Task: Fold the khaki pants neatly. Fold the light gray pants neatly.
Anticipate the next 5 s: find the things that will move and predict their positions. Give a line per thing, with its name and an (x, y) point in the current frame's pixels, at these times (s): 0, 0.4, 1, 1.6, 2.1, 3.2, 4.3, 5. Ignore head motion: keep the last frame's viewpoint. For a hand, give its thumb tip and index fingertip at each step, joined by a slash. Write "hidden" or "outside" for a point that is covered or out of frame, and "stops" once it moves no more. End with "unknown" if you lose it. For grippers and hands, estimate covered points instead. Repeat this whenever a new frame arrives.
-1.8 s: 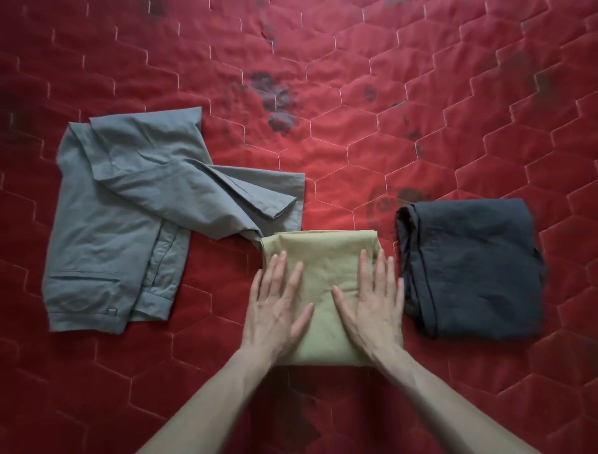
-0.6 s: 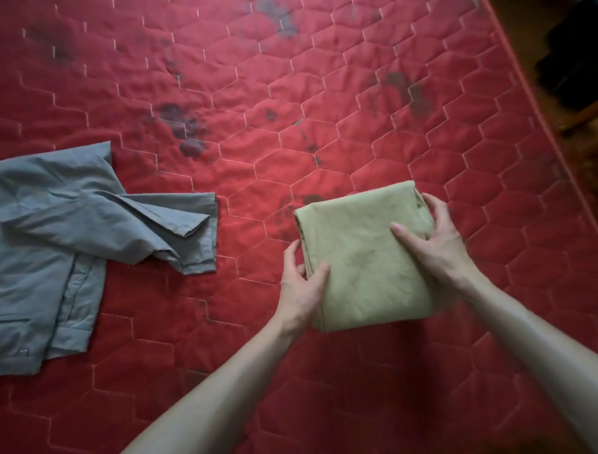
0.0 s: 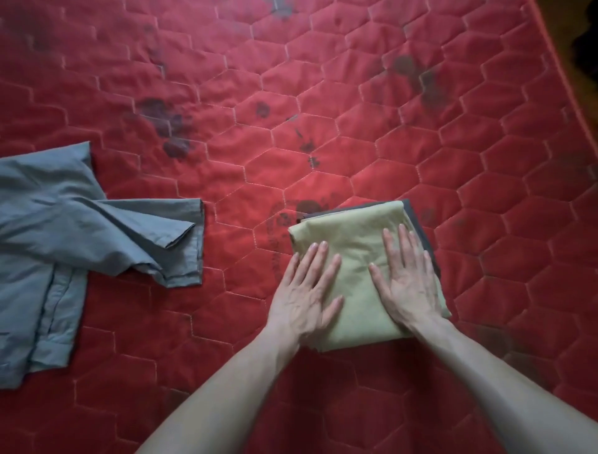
khaki pants: (364, 276) (389, 273) (368, 253) stops
light gray pants: (70, 248) (70, 248) (97, 243) (78, 249) outside hidden hidden hidden
left hand: (339, 296)/(335, 256) (239, 292)/(240, 264) (22, 366)/outside outside unknown
right hand: (374, 266)/(391, 230) (283, 267)/(291, 228) (55, 317)/(72, 283) (11, 345)/(22, 347) unknown

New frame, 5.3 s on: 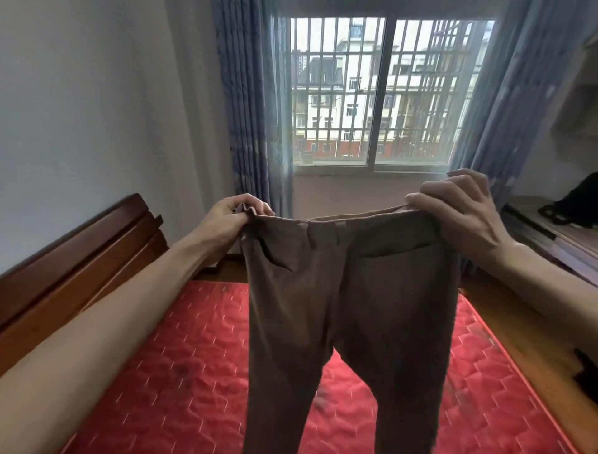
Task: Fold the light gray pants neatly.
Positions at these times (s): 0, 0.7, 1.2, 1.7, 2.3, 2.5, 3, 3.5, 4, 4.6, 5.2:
light gray pants: (346, 323) (356, 321) (363, 319) (329, 332) (311, 315) (308, 271) (327, 253) (332, 449) outside outside outside

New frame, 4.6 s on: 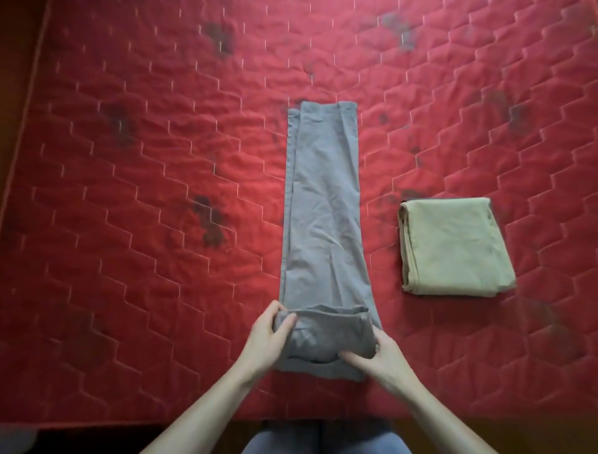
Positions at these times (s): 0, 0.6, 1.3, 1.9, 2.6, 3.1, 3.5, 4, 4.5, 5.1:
light gray pants: (325, 253) (326, 247) (327, 245) (328, 242) (328, 245) (328, 247) (328, 234) stops
left hand: (295, 316)/(286, 326) (299, 315)/(300, 305) (291, 300)/(292, 307) (290, 328)/(309, 289) (295, 310)/(302, 289) (291, 270)/(300, 265) (289, 262)/(288, 267) (321, 267)/(321, 241) (318, 266)/(317, 238) (284, 273)/(309, 244)
right hand: (341, 353)/(346, 333) (350, 302)/(351, 300) (360, 308)/(368, 302) (385, 317)/(357, 293) (379, 303)/(359, 291) (358, 289)/(359, 287) (371, 249)/(366, 258) (340, 254)/(346, 230) (337, 256)/(345, 230) (376, 277)/(347, 244)

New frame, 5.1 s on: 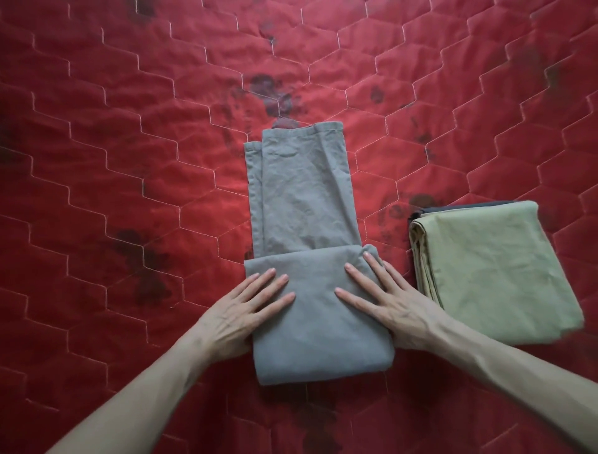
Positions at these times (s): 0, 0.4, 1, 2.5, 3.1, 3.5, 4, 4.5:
light gray pants: (315, 267) (315, 270) (314, 285) (322, 301) (500, 284) (506, 282) (491, 279) (490, 278)
left hand: (256, 331)/(288, 288) (276, 331)/(280, 286) (248, 271)/(260, 279) (294, 286)/(282, 287) (458, 277)/(420, 266) (469, 275)/(422, 253) (475, 272)/(459, 230) (471, 274)/(457, 229)
right hand: (386, 326)/(342, 284) (375, 299)/(351, 288) (361, 255)/(360, 261) (333, 271)/(346, 262) (534, 245)/(543, 222) (531, 247)/(565, 211) (498, 260)/(514, 221) (495, 258)/(511, 219)

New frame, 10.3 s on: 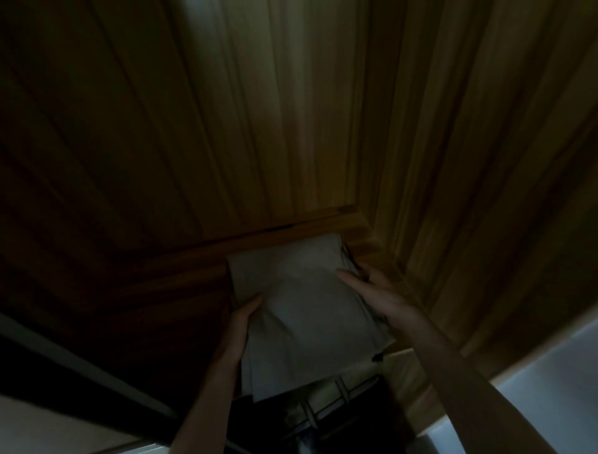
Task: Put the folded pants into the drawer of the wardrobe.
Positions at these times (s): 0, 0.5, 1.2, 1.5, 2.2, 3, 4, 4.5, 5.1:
light gray pants: (306, 314) (276, 311) (284, 324) (289, 325) (273, 376) (273, 376) (273, 376) (273, 376) hidden
sliding wardrobe door: (56, 421) (56, 421) (56, 421) (56, 421) (56, 421) outside outside outside outside
left hand: (265, 293)/(260, 287) (239, 293)/(244, 297) (270, 332)/(262, 309) (273, 335)/(260, 307) (213, 375)/(206, 330) outside outside outside outside
right hand: (337, 270)/(343, 260) (308, 269)/(324, 261) (297, 327)/(305, 306) (298, 337)/(309, 310) (281, 346)/(306, 303) outside outside unknown

